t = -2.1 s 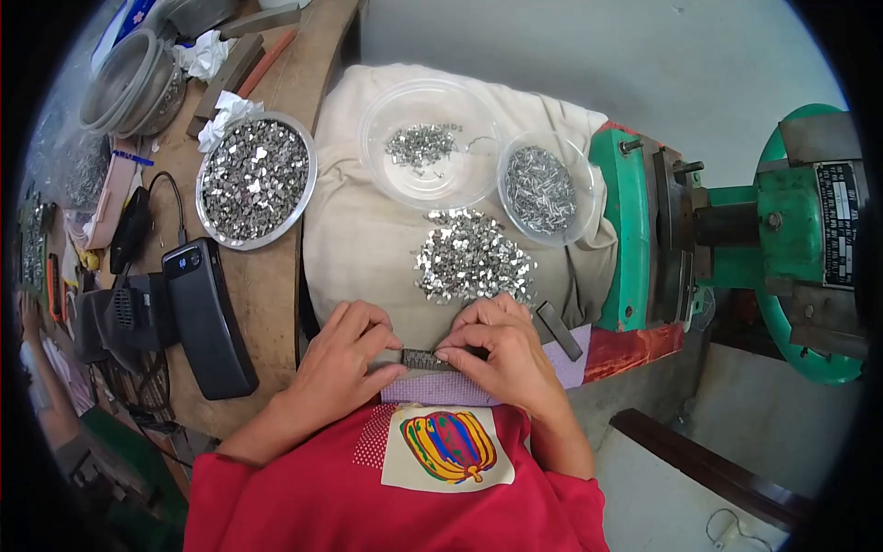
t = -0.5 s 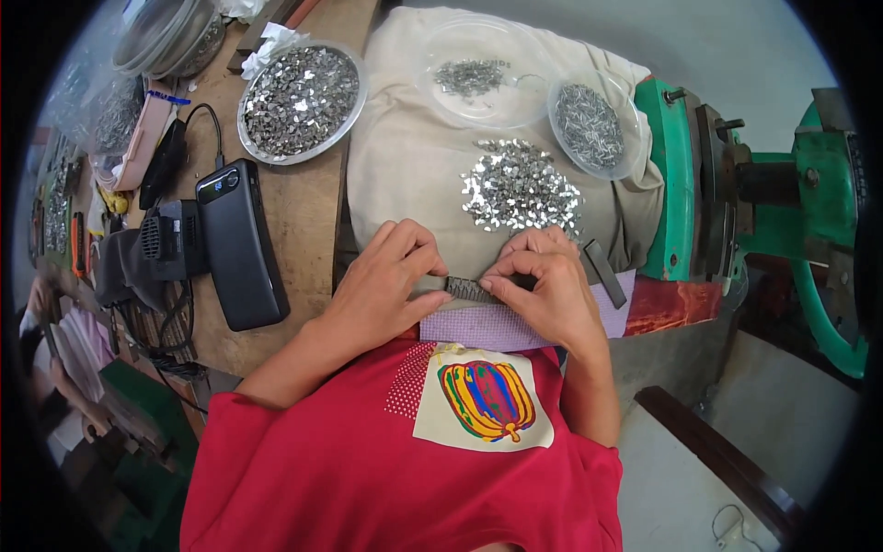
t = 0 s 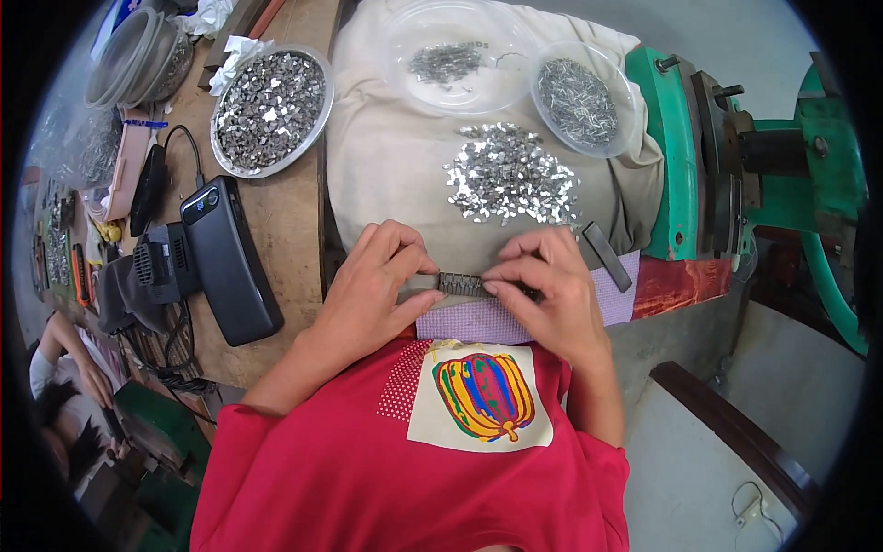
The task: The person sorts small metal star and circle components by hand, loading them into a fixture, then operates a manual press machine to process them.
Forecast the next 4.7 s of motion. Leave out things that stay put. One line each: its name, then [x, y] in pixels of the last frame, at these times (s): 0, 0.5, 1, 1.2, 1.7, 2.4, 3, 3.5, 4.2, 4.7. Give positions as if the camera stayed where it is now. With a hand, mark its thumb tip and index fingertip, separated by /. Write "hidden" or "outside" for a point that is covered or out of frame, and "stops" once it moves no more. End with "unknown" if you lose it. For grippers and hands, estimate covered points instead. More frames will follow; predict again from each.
metal link watch band: [468, 286] [477, 286] [486, 287] stops
right hand: [494, 291]/[495, 278] [490, 308]/[493, 295] [557, 285]/[566, 277] [572, 290]/[580, 285] [546, 295]/[558, 287] [542, 294]/[553, 285] [541, 294]/[553, 284] [541, 293]/[553, 283] [547, 291]/[557, 284] [542, 288]/[555, 276]

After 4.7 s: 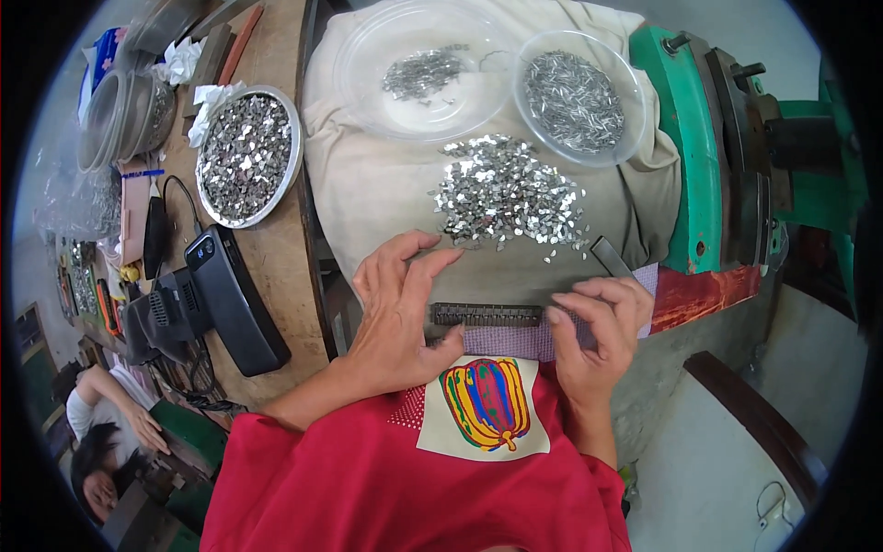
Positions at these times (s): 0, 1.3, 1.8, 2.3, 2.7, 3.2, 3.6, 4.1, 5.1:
left hand: [448, 329]/[451, 248] [417, 309]/[419, 237] [414, 303]/[416, 242] [413, 297]/[418, 242] [416, 296]/[422, 248] [411, 289]/[420, 246] [414, 289]/[426, 245] [410, 291]/[428, 245] [416, 293]/[433, 250]
right hand: [550, 309]/[562, 299] [565, 201]/[571, 189] [585, 113]/[589, 105] [591, 107]/[610, 113] [600, 104]/[601, 105] [590, 181]/[591, 184] [538, 270]/[542, 271] [536, 296]/[541, 288] [526, 312]/[530, 299]

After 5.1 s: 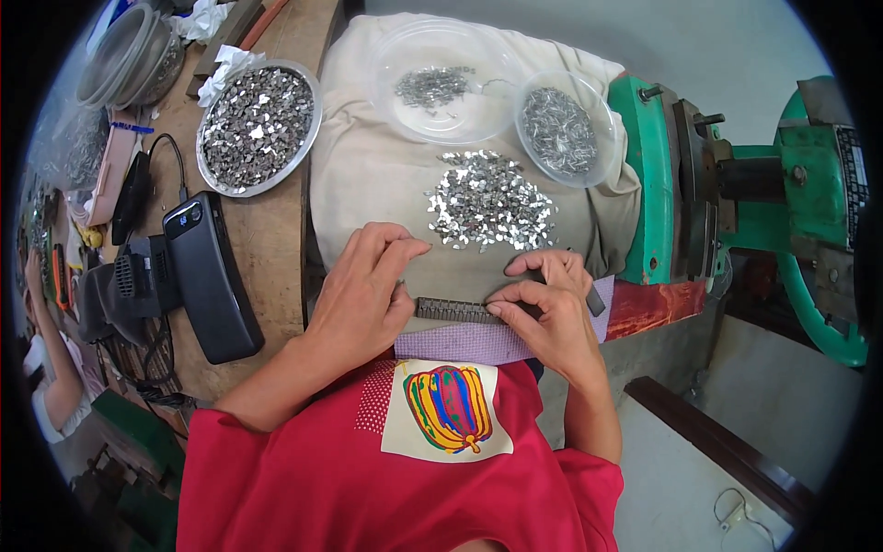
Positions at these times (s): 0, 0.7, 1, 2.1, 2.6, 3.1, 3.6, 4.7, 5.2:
right hand: [495, 314]/[500, 302] [537, 288]/[541, 275] [523, 281]/[531, 270] [572, 150]/[583, 153] [582, 180]/[581, 181] [506, 308]/[507, 298] [542, 259]/[546, 246] [569, 237]/[570, 234] [512, 310]/[517, 302]

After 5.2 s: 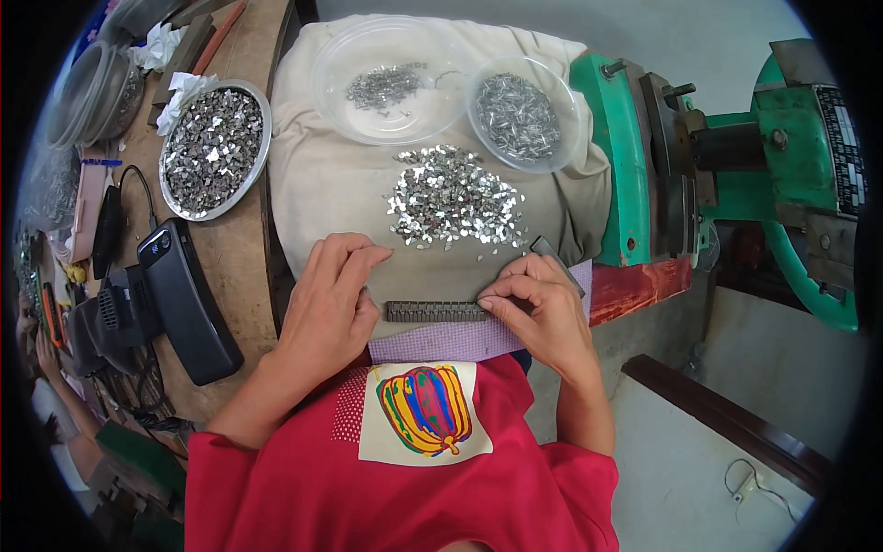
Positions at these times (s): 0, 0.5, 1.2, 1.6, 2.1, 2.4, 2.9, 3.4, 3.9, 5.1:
metal link watch band: [435, 312] [435, 312] [436, 312] [438, 316] [436, 317] [436, 315] [435, 313] [431, 313] [430, 320] [450, 321]
flat dark steel bar: [556, 262] [556, 262] [556, 262] [556, 262] [564, 273] [563, 272] [561, 272] [482, 305] [434, 314] [452, 315]
left hand: [355, 298]/[380, 254] [351, 302]/[373, 260] [379, 330]/[375, 304] [380, 332]/[377, 316] [378, 332]/[375, 316] [379, 330]/[376, 314] [377, 330]/[376, 312] [382, 321]/[372, 307] [384, 318]/[368, 316] [386, 333]/[391, 308]
right hand: [487, 306]/[492, 296] [495, 304]/[497, 294] [559, 244]/[563, 231] [575, 299]/[588, 283] [557, 295]/[577, 276] [560, 296]/[579, 277] [561, 296]/[574, 282] [505, 319]/[516, 296] [464, 323]/[467, 300] [485, 329]/[498, 310]

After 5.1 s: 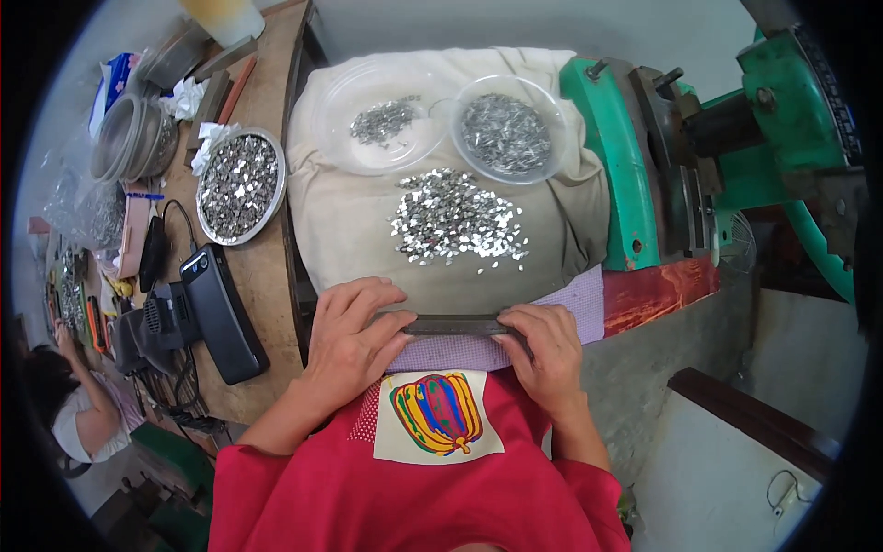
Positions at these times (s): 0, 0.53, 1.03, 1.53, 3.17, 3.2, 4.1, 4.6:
metal link watch band: [454, 331] [580, 302] hidden hidden hidden hidden hidden hidden
flat dark steel bar: [454, 324] [597, 298] [705, 255] [685, 282] [664, 209] [664, 209] [665, 215] [672, 184]
steel press fixture block: [686, 210] [686, 210] [686, 210] [686, 210] [664, 209] [664, 210] [665, 214] [671, 182]
left hand: [401, 344]/[404, 321] [525, 289]/[552, 266] [688, 208]/[690, 202] [676, 239]/[677, 228] [625, 233]/[676, 210] [626, 235]/[677, 208] [639, 259]/[650, 168] [655, 209]/[650, 128]
right hand: [497, 341]/[507, 322] [597, 326]/[617, 308] [684, 285]/[704, 274] [666, 299]/[686, 289] [691, 201]/[680, 204] [692, 201]/[680, 204] unknown

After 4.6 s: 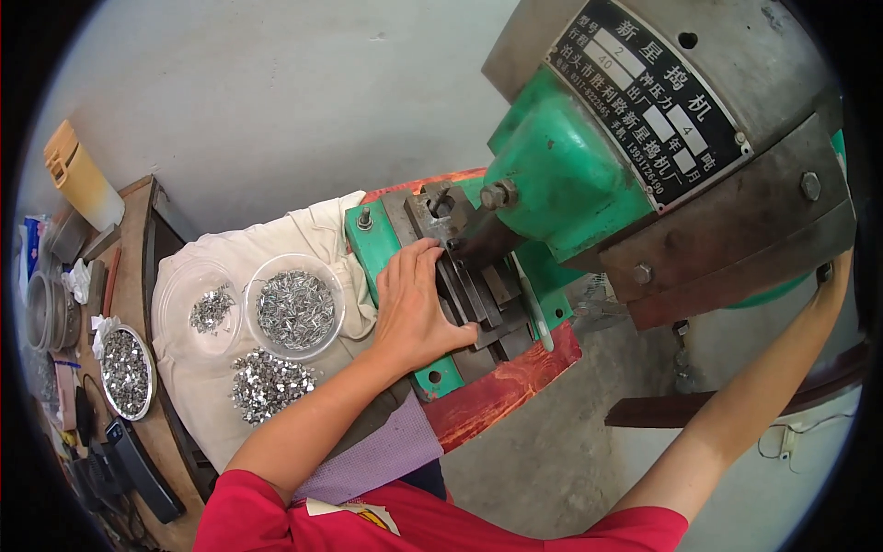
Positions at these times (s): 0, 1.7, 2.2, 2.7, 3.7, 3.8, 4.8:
flat dark steel bar: [481, 291] [477, 285] [473, 285] [480, 313] [496, 327] [497, 324] [524, 396]
green press handwheel: [784, 287] hidden hidden [772, 299] stops
steel press fixture block: [479, 291] [465, 281] [459, 281] [483, 311] [488, 335] stops
left hand: [465, 324]/[438, 251] [462, 314]/[436, 236] [468, 311]/[439, 234] [466, 349]/[444, 271] [479, 372]/[465, 284] [479, 371]/[465, 284] [439, 416]/[436, 386]
right hand: [832, 148]/[822, 156] [859, 244]/[856, 238] [783, 279]/[789, 269] [812, 242]/[814, 232] [526, 308]/[522, 312] [517, 307]/[513, 313] [523, 436]/[517, 432]

